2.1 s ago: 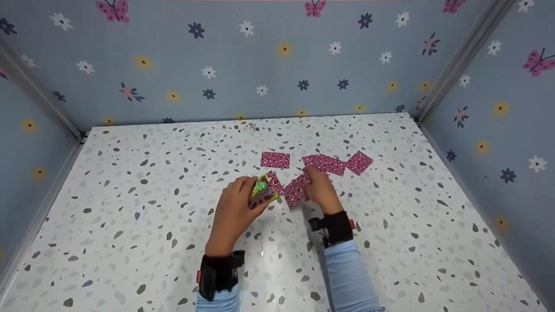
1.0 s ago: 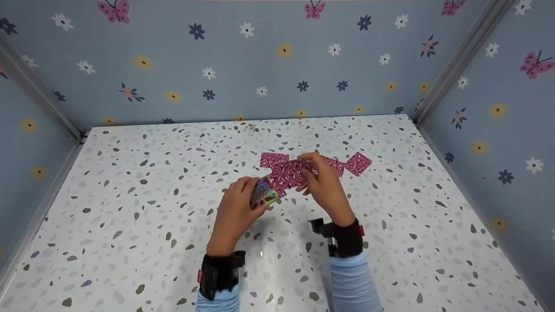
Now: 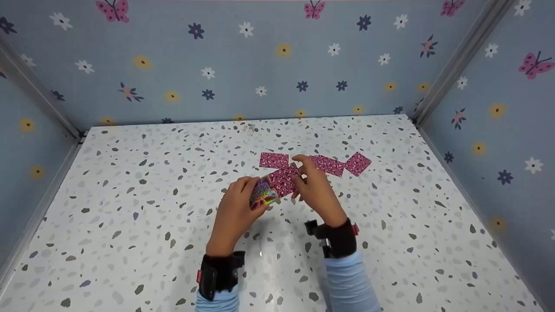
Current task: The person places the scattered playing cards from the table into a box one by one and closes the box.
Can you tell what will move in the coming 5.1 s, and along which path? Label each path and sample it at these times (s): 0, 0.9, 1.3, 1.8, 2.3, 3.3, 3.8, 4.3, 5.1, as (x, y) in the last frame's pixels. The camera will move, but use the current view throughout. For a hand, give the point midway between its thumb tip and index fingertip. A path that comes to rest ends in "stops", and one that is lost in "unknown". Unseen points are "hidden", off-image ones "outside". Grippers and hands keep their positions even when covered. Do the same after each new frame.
pink patterned playing card: (357, 164) (357, 164) (357, 164) (357, 164) (357, 164) (357, 162) (357, 162) (358, 172) (360, 176)
right hand: (285, 163) (277, 172) (272, 177) (288, 171) (320, 166) (351, 156) (352, 156) (357, 164) (365, 166)

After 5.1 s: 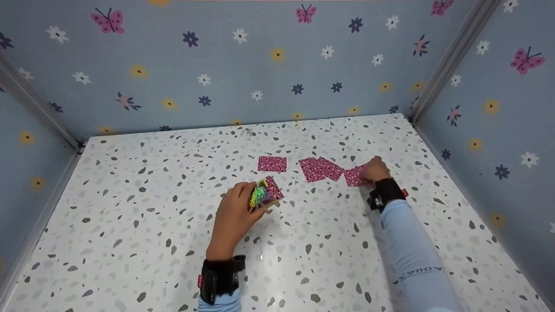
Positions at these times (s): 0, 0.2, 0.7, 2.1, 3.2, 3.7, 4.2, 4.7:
pink patterned playing card: (357, 176) (359, 175) (356, 173) (290, 180) (291, 187) (290, 190) (283, 185) (276, 188)
right hand: (363, 166) (365, 162) (354, 160) (292, 172) (289, 175) (286, 177) (287, 176) (274, 185)

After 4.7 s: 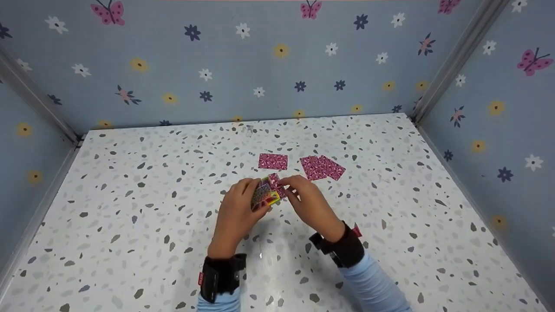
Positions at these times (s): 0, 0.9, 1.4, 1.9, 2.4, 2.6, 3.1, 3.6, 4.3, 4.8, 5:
pink patterned playing card: (331, 167) (331, 167) (331, 167) (330, 167) (331, 167) (331, 166) (332, 166) (331, 162) (312, 157) (296, 163) (293, 170)
right hand: (275, 183) (296, 171) (318, 170) (330, 164) (330, 168) (330, 168) (330, 166) (333, 160) (315, 151) (297, 155) (293, 161)

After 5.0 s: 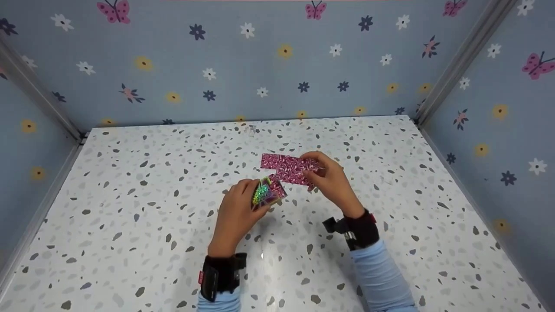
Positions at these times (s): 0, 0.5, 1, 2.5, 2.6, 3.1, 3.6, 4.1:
shiny holographic card box: (266, 192) (266, 192) (265, 193) (272, 197) (271, 197) (270, 195) (267, 192) (255, 188)
pink patterned playing card: (297, 171) (293, 180) (288, 185) (283, 189) (282, 190) (281, 189) hidden hidden
left hand: (259, 190) (259, 190) (259, 190) (267, 192) (266, 192) (266, 191) (260, 190) (248, 186)
right hand: (296, 161) (293, 170) (291, 174) (278, 180) (279, 178) (276, 182) (282, 176) (312, 170)

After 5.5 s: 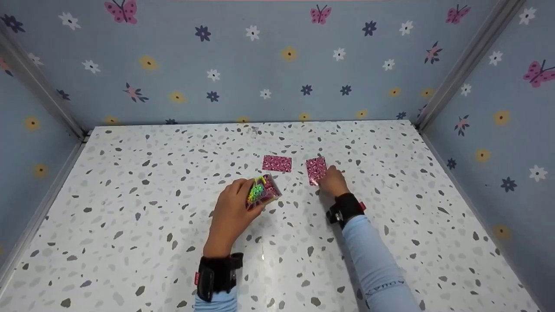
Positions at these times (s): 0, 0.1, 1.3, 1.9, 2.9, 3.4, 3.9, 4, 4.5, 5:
shiny holographic card box: (261, 192) (262, 191) (266, 194) (266, 194) (268, 197) (272, 199) stops
pink patterned playing card: (317, 171) (318, 170) (309, 169) (297, 180) (294, 190) (291, 193) (289, 194) stops
left hand: (254, 188) (254, 188) (258, 191) (258, 191) (264, 193) (268, 194) stops
right hand: (319, 173) (320, 175) (311, 163) (299, 168) (292, 178) (287, 180) (282, 183) stops

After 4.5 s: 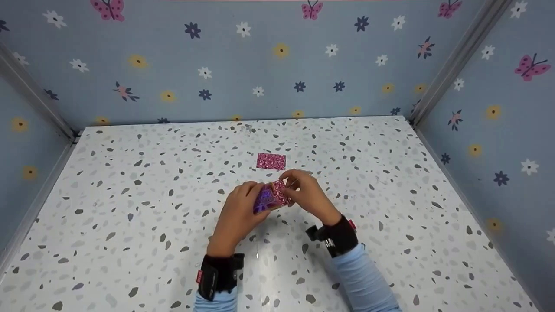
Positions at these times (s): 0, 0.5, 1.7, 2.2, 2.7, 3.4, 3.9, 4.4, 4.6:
pink patterned playing card: (271, 161) (271, 161) (271, 161) (271, 161) (269, 161) (270, 168) (272, 168) (278, 170) (279, 172)
right hand: (274, 181) (272, 182) (273, 172) (277, 161) (273, 158) (274, 168) (277, 169) (284, 161) (285, 163)

